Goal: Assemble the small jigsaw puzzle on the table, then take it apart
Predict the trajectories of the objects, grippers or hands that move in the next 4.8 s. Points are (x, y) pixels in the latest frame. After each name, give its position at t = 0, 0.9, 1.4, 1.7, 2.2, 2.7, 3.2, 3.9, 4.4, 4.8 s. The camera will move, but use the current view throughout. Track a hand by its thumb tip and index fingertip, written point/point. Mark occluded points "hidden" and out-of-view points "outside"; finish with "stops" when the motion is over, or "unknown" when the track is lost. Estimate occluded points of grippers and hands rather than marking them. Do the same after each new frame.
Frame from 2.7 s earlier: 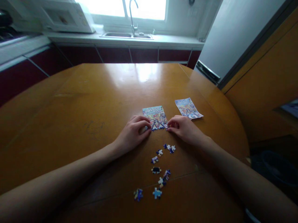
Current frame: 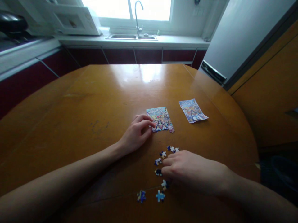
right hand: (168, 180)/(169, 184) (176, 130)/(174, 130) (173, 132)/(172, 133) (172, 132)/(172, 134) (173, 130)/(175, 132) (172, 131)/(175, 133) (173, 127)/(176, 131) (174, 130)/(173, 131) (176, 130)/(174, 131) (172, 129)/(174, 131)

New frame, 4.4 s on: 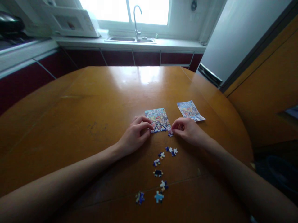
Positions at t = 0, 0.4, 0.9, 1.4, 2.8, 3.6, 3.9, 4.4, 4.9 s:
blue and yellow puzzle piece: (140, 198) (140, 198) (140, 198) (140, 198) (140, 198) (140, 197) (149, 169) (161, 132) (157, 132)
left hand: (150, 129)/(154, 132) (150, 129)/(154, 131) (149, 129)/(153, 131) (144, 124)/(150, 124) (144, 124)/(149, 126) (144, 124)/(149, 127) (144, 124)/(149, 127) (144, 124)/(149, 126) (147, 126)/(151, 126)
right hand: (174, 131)/(172, 132) (170, 130)/(172, 132) (168, 133)/(173, 134) (172, 128)/(172, 131) (165, 134)/(165, 138) (137, 204)/(144, 192) (139, 203)/(141, 204) (161, 134)/(161, 130) (159, 131)/(157, 132)

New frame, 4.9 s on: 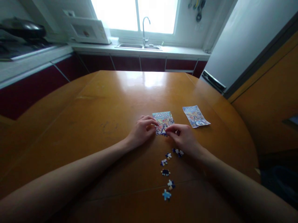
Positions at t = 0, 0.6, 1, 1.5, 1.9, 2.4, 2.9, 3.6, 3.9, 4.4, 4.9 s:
blue and yellow puzzle piece: (165, 133) (158, 135) stops
white and purple corner puzzle piece: (164, 162) (164, 162) (164, 162) (164, 162) (164, 162) (164, 162) (164, 162) (162, 144) (161, 136) (160, 139) (160, 140)
left hand: (155, 127)/(159, 127) (157, 129)/(160, 130) (158, 130)/(159, 130) (158, 131)/(160, 129) stops
right hand: (167, 133)/(164, 133) (160, 133)/(159, 136) (160, 134)/(160, 137) (166, 136)/(161, 139) (164, 137)/(159, 140) (178, 125)/(171, 127) (173, 138)/(170, 142) (165, 164)/(165, 167) (166, 138)/(161, 141) (163, 138)/(160, 141) (162, 137)/(164, 142)

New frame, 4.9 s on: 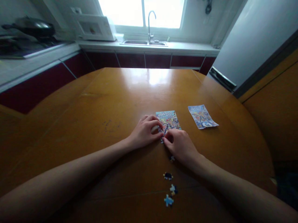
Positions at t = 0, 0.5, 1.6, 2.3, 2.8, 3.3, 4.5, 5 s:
left hand: (162, 133)/(162, 130) (162, 133)/(162, 130) (163, 138)/(164, 130) (164, 137)/(163, 130) (161, 130)/(164, 128) (164, 138)/(158, 132) (160, 128)/(159, 131) (161, 129)/(160, 130)
right hand: (165, 138)/(167, 143) (166, 141)/(166, 144) (167, 141)/(166, 147) (185, 117)/(185, 124) (198, 111)/(197, 118) (228, 96)/(221, 100) (193, 116)/(192, 119) (181, 137)/(180, 141)

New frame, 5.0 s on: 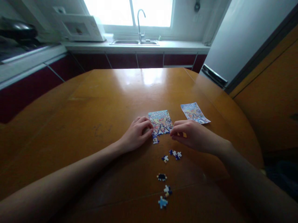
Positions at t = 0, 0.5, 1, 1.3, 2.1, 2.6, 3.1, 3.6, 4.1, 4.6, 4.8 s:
navy and white puzzle piece: (173, 152) (173, 152) (171, 152) (171, 153) (172, 129) (168, 134) (168, 134) (168, 134) (169, 134) (169, 128) (171, 123)
right hand: (173, 137)/(172, 141) (179, 148)/(180, 154) (175, 152)/(178, 154) (175, 150)/(176, 154) (174, 127)/(172, 129) (172, 131)/(168, 134) (172, 133)/(169, 135) (176, 128)/(172, 130) (172, 132)/(170, 133) (173, 130)/(167, 129) (174, 123)/(169, 123)

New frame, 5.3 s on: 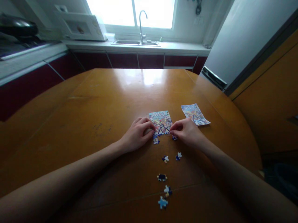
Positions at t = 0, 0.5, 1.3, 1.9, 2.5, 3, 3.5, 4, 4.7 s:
blue and white puzzle piece: (179, 156) (179, 156) (179, 156) (179, 156) (179, 156) (179, 156) (179, 156) (179, 156) (161, 136)
right hand: (171, 133)/(169, 134) (172, 134)/(169, 135) (172, 134)/(170, 136) (179, 123)/(174, 125) (174, 131)/(172, 133) (170, 132)/(172, 133) (168, 132)/(173, 131) (185, 157)/(182, 158) (166, 135)/(163, 138)

